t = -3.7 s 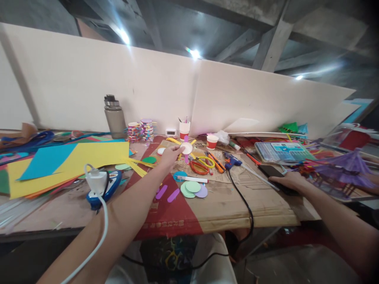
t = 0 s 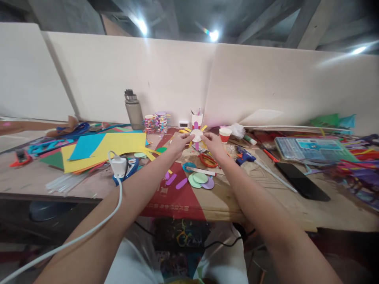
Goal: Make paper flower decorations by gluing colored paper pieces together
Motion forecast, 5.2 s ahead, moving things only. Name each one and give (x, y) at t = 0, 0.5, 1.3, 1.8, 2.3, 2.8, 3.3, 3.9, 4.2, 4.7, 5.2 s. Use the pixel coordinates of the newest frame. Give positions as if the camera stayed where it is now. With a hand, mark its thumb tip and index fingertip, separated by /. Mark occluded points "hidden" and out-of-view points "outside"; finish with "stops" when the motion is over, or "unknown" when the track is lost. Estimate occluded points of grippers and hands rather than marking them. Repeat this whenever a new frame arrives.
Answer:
paper flower with white center and yellow and purple petals: (197, 136) (189, 142) (185, 150) (186, 144) (186, 144) (186, 144) (186, 144) (186, 144) (186, 144) (187, 136) (194, 137)
white marker with red end: (201, 171) (201, 171) (201, 149) (203, 147) (208, 139) (237, 129) (223, 133) (213, 139) (205, 145) (207, 143) (209, 142)
left hand: (198, 135)/(195, 138) (189, 141)/(186, 146) (183, 147)/(177, 145) (193, 139)/(193, 140) (194, 138)/(191, 141) (184, 132)/(180, 136) (201, 161)/(199, 161) (180, 144)/(179, 148) (180, 150)/(177, 153) (182, 141)/(182, 146) (190, 142)/(188, 148)
right hand: (200, 135)/(200, 138) (196, 166)/(199, 165) (199, 144)/(197, 144) (199, 141)/(196, 141) (201, 137)/(200, 139) (231, 122)/(229, 130) (219, 127)/(220, 135) (206, 135)/(206, 140) (198, 145)/(197, 145) (200, 140)/(200, 141) (197, 143)/(202, 143)

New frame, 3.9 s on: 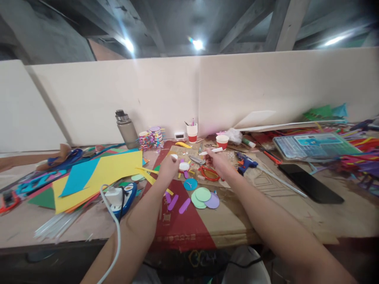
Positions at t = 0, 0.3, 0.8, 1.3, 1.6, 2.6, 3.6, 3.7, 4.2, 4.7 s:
paper flower with white center and yellow and purple petals: (184, 166) (184, 166) (184, 157) (192, 159) stops
white marker with red end: (212, 151) (204, 159) (207, 156) (208, 156) (210, 154) (208, 156) (207, 157) (208, 157) (209, 157) (211, 155)
left hand: (179, 160)/(178, 163) (180, 165)/(177, 169) (181, 157)/(181, 162) (189, 157)/(188, 163) (192, 158)/(193, 160) (192, 157)/(191, 157) (195, 157)/(193, 159) stops
right hand: (205, 149)/(205, 153) (197, 160)/(196, 159) (199, 155)/(199, 154) (196, 158)/(201, 157) (196, 157)/(200, 153) (199, 156)/(198, 154) (198, 157)/(196, 157) (198, 157)/(197, 157) (199, 156)/(199, 155) (200, 155)/(200, 155)

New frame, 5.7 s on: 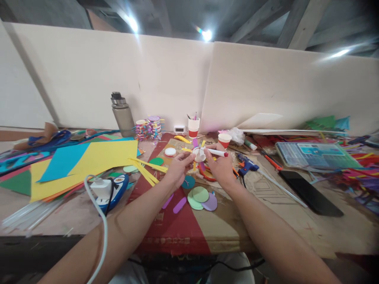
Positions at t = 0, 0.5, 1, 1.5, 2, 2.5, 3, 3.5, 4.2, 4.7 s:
left hand: (197, 155)/(193, 155) (197, 154)/(193, 155) (196, 154)/(192, 154) (195, 153)/(191, 152) stops
right hand: (206, 150)/(206, 150) (206, 150)/(206, 151) (207, 149)/(207, 151) (208, 150)/(207, 152) (207, 150)/(207, 152) (206, 151)/(207, 152) (206, 152)/(206, 154) (205, 153)/(205, 155) (203, 154)/(203, 157) (202, 155)/(202, 158)

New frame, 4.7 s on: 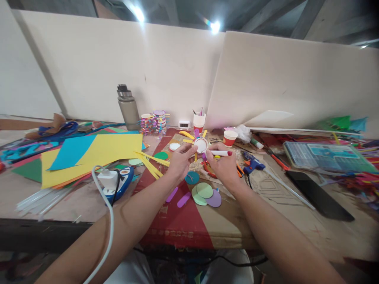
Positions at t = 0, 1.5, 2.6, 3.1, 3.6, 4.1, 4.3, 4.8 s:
paper flower with white center and yellow and purple petals: (201, 145) (203, 149) (206, 152) (206, 152) (203, 147) (203, 147) (200, 145) (202, 148)
white marker with red end: (220, 153) (218, 154) (222, 152) (230, 149) (224, 147) (223, 147) (235, 148) (220, 154)
left hand: (200, 147)/(196, 147) (201, 148)/(201, 149) (205, 151)/(205, 151) (203, 150)/(203, 151) (199, 146)/(198, 147) (199, 146)/(199, 145) (195, 144)/(196, 144) (200, 147)/(202, 146)
right hand: (208, 151)/(208, 154) (206, 152)/(207, 155) (208, 150)/(209, 153) (215, 145)/(216, 147) (214, 144)/(215, 140) (213, 145)/(216, 139) (224, 142)/(221, 140) (209, 151)/(207, 148)

